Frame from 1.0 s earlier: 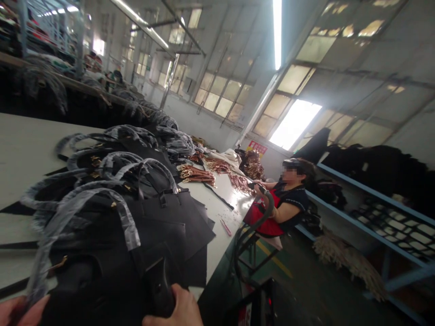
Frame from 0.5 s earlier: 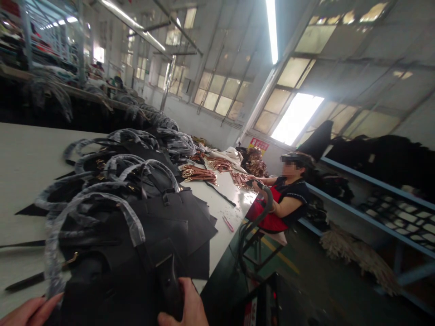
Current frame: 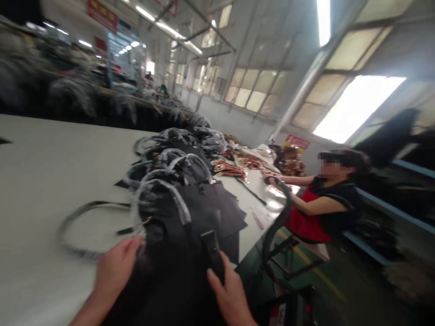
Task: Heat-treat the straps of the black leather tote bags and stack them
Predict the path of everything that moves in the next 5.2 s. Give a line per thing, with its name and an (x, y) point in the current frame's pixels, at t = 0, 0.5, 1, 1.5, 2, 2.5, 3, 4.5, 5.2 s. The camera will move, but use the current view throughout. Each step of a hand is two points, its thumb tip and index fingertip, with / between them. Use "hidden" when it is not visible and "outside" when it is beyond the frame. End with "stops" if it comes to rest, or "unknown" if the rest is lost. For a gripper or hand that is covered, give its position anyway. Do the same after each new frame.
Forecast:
black handheld tool with hose: (214, 258) (173, 275) (179, 252) (180, 270) (172, 281) (142, 296) (177, 284) (210, 224) (254, 273)
black leather tote with wrapped handle: (170, 281) (168, 313) (166, 305) (168, 312) (168, 317) outside (175, 313) (177, 295) hidden
left hand: (141, 239)/(140, 248) (147, 239)/(147, 250) (147, 238)/(148, 249) (148, 239)/(150, 249) (116, 295)/(120, 277) (117, 304)/(129, 284) (130, 293)/(135, 282) (113, 289)/(118, 286) unknown
right hand: (214, 273)/(218, 253) (169, 288)/(169, 277) (175, 267)/(181, 250) (175, 283)/(177, 261) (171, 301)/(174, 272) (130, 319)/(132, 286) (171, 295)/(171, 280) (198, 216)/(202, 219) (251, 279)/(250, 266)

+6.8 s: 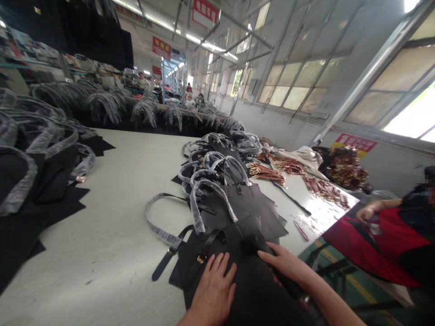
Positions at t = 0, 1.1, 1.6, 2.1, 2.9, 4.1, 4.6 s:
black handheld tool with hose: (266, 254) (270, 235) (253, 231) (236, 248) (214, 261) (235, 232) (237, 252)
black leather tote with wrapped handle: (241, 285) (243, 285) (243, 285) (243, 285) (243, 285) (230, 273) (225, 277)
left hand: (235, 284)/(238, 265) (234, 283)/(237, 264) (233, 284)/(236, 265) (232, 293)/(233, 278) (236, 313)/(230, 310) (204, 246)/(211, 239) (199, 231)/(201, 239)
right hand: (256, 250)/(256, 252) (262, 229)/(262, 230) (246, 233)/(244, 225) (232, 255)/(226, 243) (217, 273)/(207, 257) (231, 241)/(233, 222) (235, 264)/(234, 243)

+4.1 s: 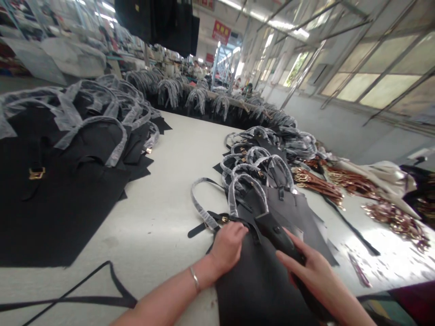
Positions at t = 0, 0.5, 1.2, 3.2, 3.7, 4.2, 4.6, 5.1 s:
black handheld tool with hose: (280, 241) (279, 263) (276, 265) hidden hidden (291, 266) (294, 259) (293, 243)
black leather tote with wrapped handle: (258, 276) (254, 279) (258, 297) (191, 243) (150, 224) stops
black leather tote with wrapped handle: hidden hidden hidden (277, 242) (260, 271) (266, 292) (265, 294) (261, 296)
left hand: (240, 241)/(248, 237) (238, 224)/(239, 233) (246, 249)/(248, 257) (171, 183)/(179, 183) (232, 231)/(232, 218) (241, 273)/(253, 251) (253, 269)/(261, 255) (248, 262)/(260, 256)
right hand: (277, 250)/(278, 229) (276, 275)/(274, 251) (276, 281)/(270, 256) unknown

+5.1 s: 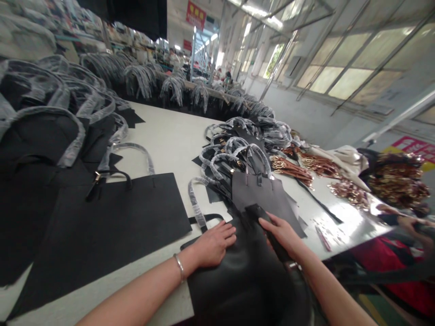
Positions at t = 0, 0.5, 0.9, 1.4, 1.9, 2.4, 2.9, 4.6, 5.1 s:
black handheld tool with hose: (266, 225) (269, 240) (279, 229) (274, 216) (315, 269) (320, 257) (238, 250) (235, 234) (235, 236)
black leather tote with wrapped handle: (238, 276) (233, 268) (233, 268) (233, 268) (233, 251) (234, 256) (235, 265) (227, 252) (227, 252)
left hand: (227, 248)/(238, 241) (226, 245)/(237, 240) (227, 246)/(237, 240) (226, 244)/(237, 238) (214, 219)/(227, 214) (215, 220)/(227, 215) (222, 280)/(226, 262) (221, 277)/(221, 279) (201, 199)/(199, 199)
right hand: (262, 220)/(258, 217) (259, 232)/(255, 228) (271, 218)/(269, 223) (270, 208)/(268, 208) (311, 263)/(307, 257) (314, 244)/(312, 244) (235, 252)/(232, 237) (228, 234)/(230, 222) unknown

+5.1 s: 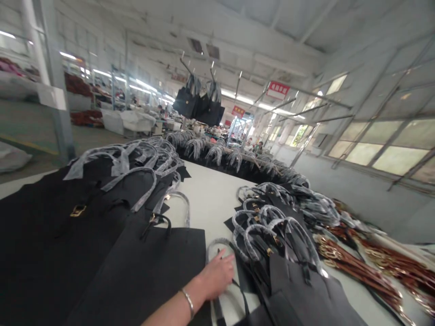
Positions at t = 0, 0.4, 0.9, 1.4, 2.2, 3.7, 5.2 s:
black leather tote with wrapped handle: (262, 317) outside outside outside outside outside outside
left hand: (234, 282)/(230, 281) (234, 318)/outside outside outside outside outside outside

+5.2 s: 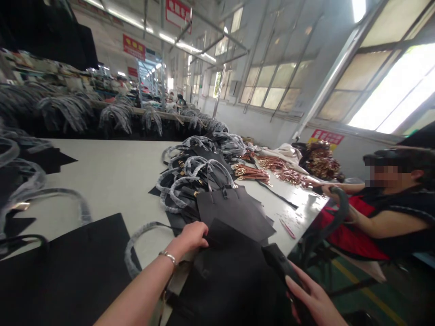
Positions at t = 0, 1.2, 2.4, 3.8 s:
black handheld tool with hose: (285, 273) (243, 260) (218, 254) (248, 264)
black leather tote with wrapped handle: (228, 281) (212, 285) (213, 291) (194, 290)
left hand: (206, 245)/(206, 238) (219, 295)/(224, 272) (223, 298)/(228, 286) (195, 260)/(204, 255)
right hand: (286, 273)/(286, 261) (235, 253)/(233, 248) (211, 255)/(209, 255) (243, 271)/(247, 254)

